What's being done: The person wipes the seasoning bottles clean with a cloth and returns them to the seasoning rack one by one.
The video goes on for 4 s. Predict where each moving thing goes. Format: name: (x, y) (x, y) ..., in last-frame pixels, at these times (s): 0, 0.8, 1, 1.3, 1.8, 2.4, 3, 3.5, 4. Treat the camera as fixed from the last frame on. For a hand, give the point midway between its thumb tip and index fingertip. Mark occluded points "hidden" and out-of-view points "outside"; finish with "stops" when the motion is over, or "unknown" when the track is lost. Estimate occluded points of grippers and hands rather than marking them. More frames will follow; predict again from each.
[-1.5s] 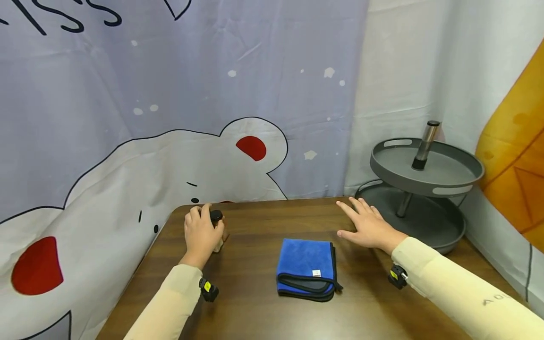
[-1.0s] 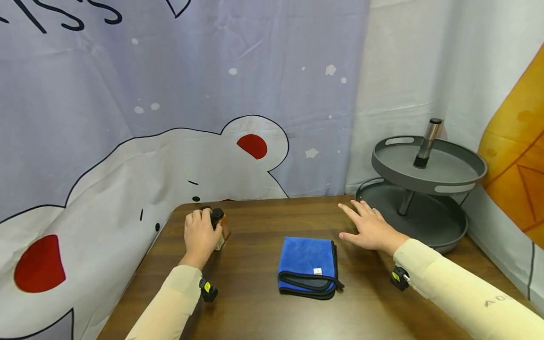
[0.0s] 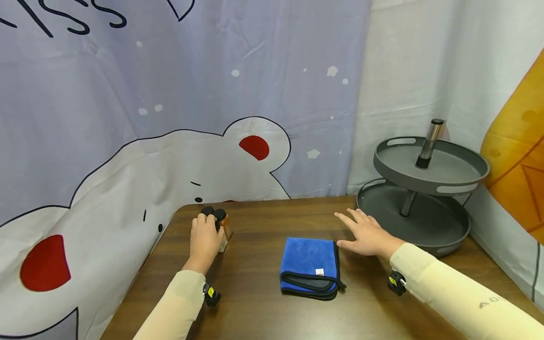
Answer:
glass spice jar with black lid and off-white seasoning: (221, 242) (239, 247) (248, 250) (257, 252) (262, 251) (258, 251) (259, 249) (265, 248) (280, 247)
blue cloth with black trim: (310, 267) (310, 267) (310, 267) (310, 267) (310, 267) (307, 262) (306, 259) (313, 240) (316, 235)
left hand: (220, 223) (239, 232) (248, 234) (257, 237) (266, 238) (264, 239) (264, 242) (269, 244) (283, 246)
right hand: (335, 226) (330, 232) (331, 232) (331, 232) (327, 234) (302, 269) (307, 266) (316, 233) (324, 231)

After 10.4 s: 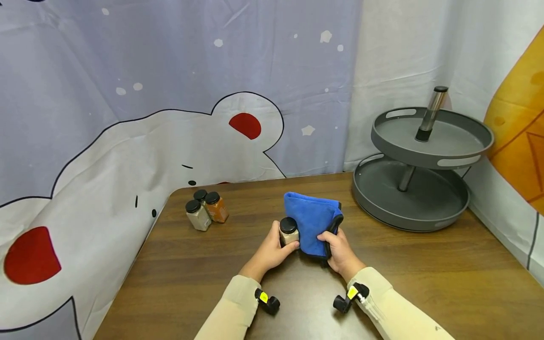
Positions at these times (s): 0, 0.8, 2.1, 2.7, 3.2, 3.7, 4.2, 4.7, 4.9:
blue cloth with black trim: (313, 222) (310, 226) (326, 216) (326, 215) (325, 215) (323, 216) (311, 224) stops
left hand: (292, 234) (292, 234) (294, 218) (295, 221) (296, 223) (292, 223) stops
right hand: (315, 231) (314, 232) (328, 221) (329, 221) (328, 220) (327, 222) (313, 230) stops

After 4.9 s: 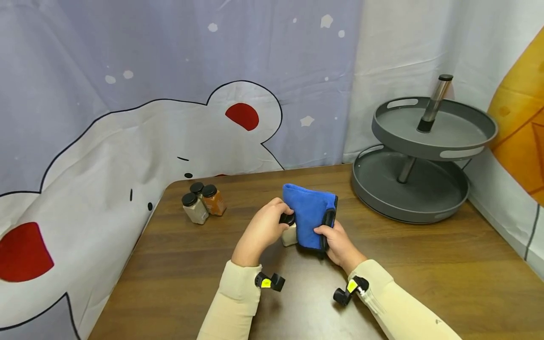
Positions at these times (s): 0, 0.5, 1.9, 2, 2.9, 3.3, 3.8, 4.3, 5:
blue cloth with black trim: (312, 214) (308, 216) (306, 213) (306, 215) (307, 213) (308, 211) (309, 211) (307, 216) (330, 196)
right hand: (312, 223) (304, 226) (308, 227) (308, 231) (309, 227) (310, 227) (309, 228) (310, 232) (332, 208)

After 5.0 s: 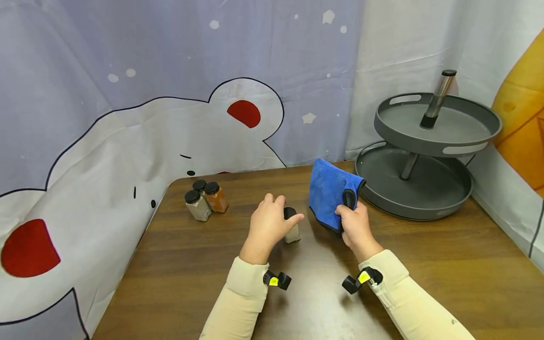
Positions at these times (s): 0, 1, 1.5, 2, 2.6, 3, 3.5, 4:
blue cloth with black trim: (332, 194) (331, 194) (330, 194) (314, 209) (310, 209) (310, 207) (310, 211) (306, 212)
right hand: (334, 205) (336, 204) (334, 205) (317, 220) (311, 224) (311, 225) (310, 226) (304, 220)

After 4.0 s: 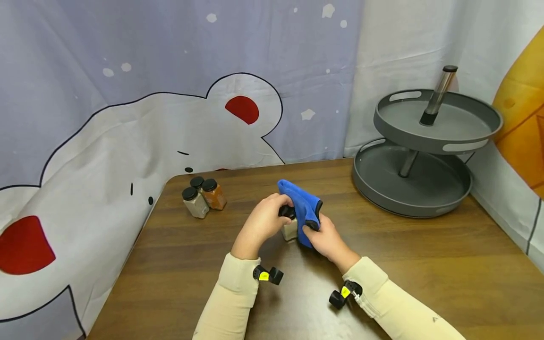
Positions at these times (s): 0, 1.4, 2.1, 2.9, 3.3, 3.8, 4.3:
right hand: (303, 218) (306, 217) (305, 219) (305, 220) (305, 222) (306, 220) (314, 216)

